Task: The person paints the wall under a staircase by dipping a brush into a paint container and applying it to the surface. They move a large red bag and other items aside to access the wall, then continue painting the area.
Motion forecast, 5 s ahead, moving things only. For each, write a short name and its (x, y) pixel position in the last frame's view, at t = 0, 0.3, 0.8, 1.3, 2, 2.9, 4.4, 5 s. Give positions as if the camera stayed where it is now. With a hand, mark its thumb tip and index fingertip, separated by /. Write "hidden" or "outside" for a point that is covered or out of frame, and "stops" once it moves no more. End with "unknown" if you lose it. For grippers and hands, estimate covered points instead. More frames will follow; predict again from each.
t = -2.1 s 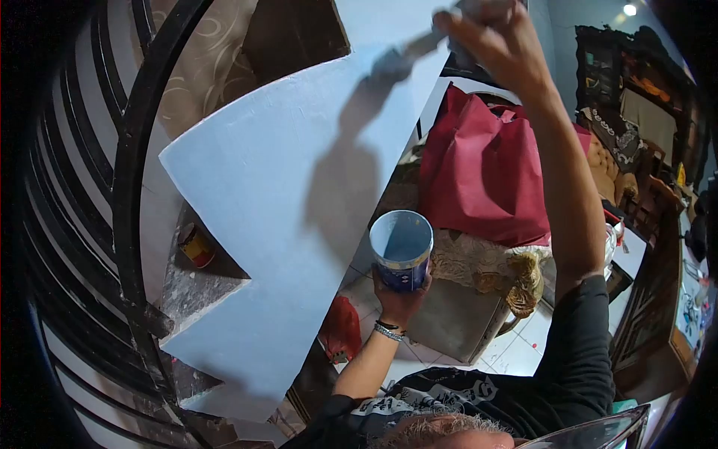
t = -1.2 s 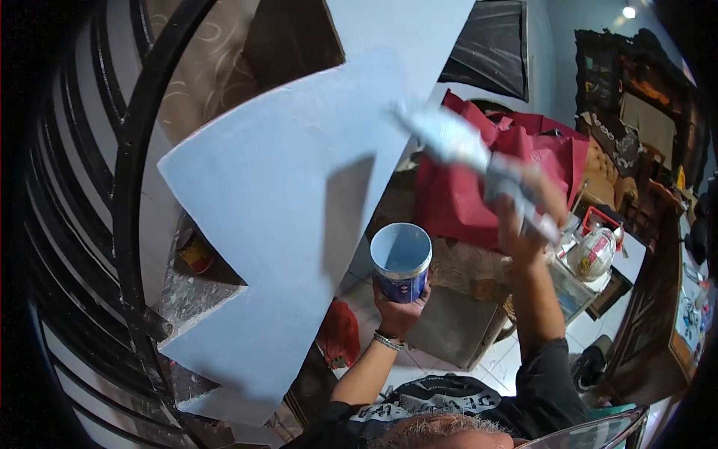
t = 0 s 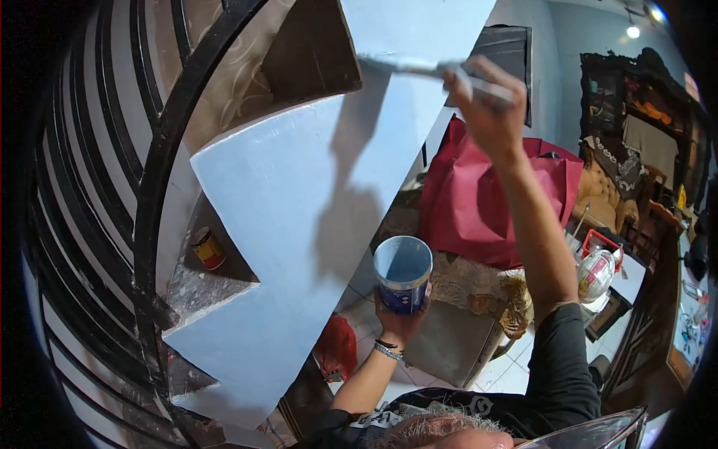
wide paintbrush with white handle: (424, 70) (430, 172) (457, 230) (645, 103) (444, 178) (441, 194) (385, 169) (419, 250)
blue paint tub: (403, 275) (403, 278) (402, 271) (402, 274) (398, 277) (396, 279) (399, 282) (397, 288)
right hand: (445, 75)/(447, 69) (452, 192)/(453, 176) (475, 256)/(472, 234) (655, 117)/(648, 113) (457, 200)/(458, 184) (458, 220)/(459, 203) (396, 202)/(400, 177) (436, 274)/(434, 257)

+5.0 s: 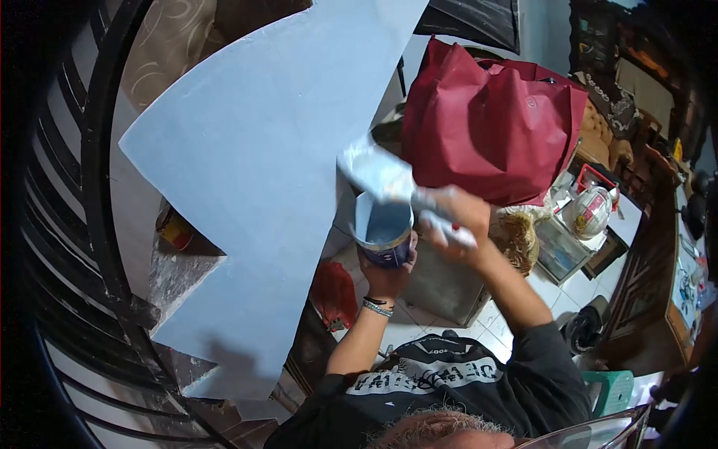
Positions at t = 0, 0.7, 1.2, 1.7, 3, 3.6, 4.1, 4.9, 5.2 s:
wide paintbrush with white handle: (403, 191) (441, 149) (382, 216) (383, 221) (428, 270) (429, 268) (429, 227) (385, 251) (355, 172)
blue paint tub: (384, 233) (388, 277) (375, 267) (376, 264) (379, 275) (376, 276) (374, 266) (372, 271) (381, 263)
left hand: (357, 240)/(395, 220) (358, 284)/(398, 270) (350, 274)/(385, 260) (362, 277)/(385, 263) (356, 276)/(392, 261) (357, 277)/(390, 264) (353, 274)/(386, 258) (347, 274)/(379, 259) (358, 273)/(394, 257)
right hand: (426, 219)/(422, 198) (481, 191)/(475, 160) (405, 245)/(401, 225) (400, 255)/(401, 230) (454, 292)/(449, 272) (456, 290)/(451, 268) (458, 257)/(459, 234) (415, 274)/(410, 253) (362, 172)/(366, 170)

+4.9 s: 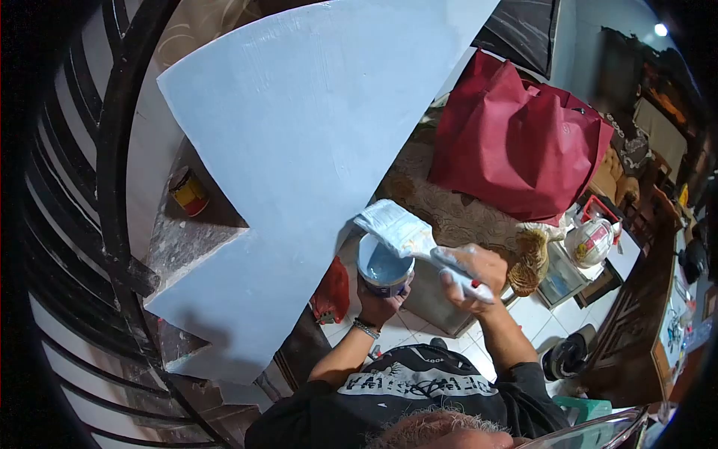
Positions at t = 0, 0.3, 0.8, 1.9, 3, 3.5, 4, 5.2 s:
wide paintbrush with white handle: (420, 246) (422, 160) (429, 257) hidden (545, 258) (537, 92) outside hidden
blue paint tub: (385, 267) (396, 260) (390, 263) (410, 258) (362, 297) (347, 305) (361, 287) (365, 285)
left hand: (359, 267)/(393, 256) (372, 267)/(409, 256) (375, 262)/(401, 252) (393, 265)/(427, 255) (342, 304)/(376, 290) (329, 312)/(363, 294) (335, 293)/(371, 278) (356, 290)/(385, 278)
right hand: (446, 272)/(444, 250) (431, 161)/(432, 160) (437, 284)/(439, 263) unknown

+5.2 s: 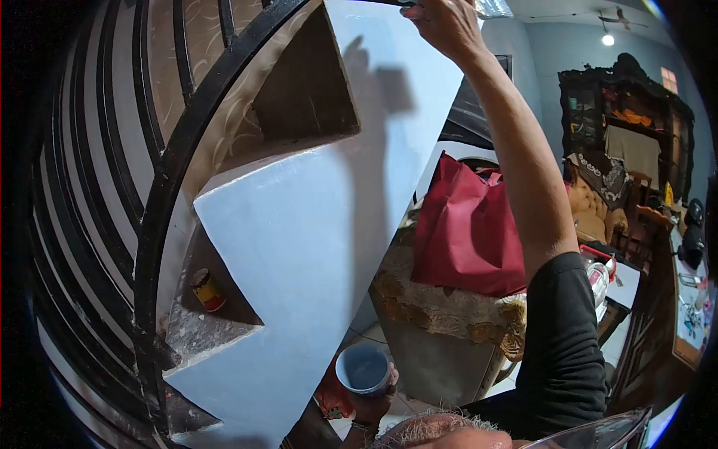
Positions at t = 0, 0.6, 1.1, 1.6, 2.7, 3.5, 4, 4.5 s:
wide paintbrush with white handle: (476, 7) (453, 2) (610, 108) (563, 415) (583, 275) (554, 275) (552, 269) (561, 220)
blue paint tub: (365, 372) (362, 361) (363, 361) (370, 387) (416, 351) (420, 356) (421, 359) (418, 373)
left hand: (357, 376)/(381, 365) (352, 366)/(378, 351) (349, 368)/(375, 356) (367, 391)/(391, 378) (415, 360)/(419, 335) (438, 363)/(410, 362) (441, 357)/(413, 361) (439, 355)/(415, 368)
right hand: (405, 9)/(405, 5) (398, 8)/(396, 7) (606, 107)/(601, 97) (567, 402)/(568, 403) (580, 277)/(580, 276) (549, 280)/(549, 281) (546, 272)/(547, 272) (557, 222)/(559, 223)

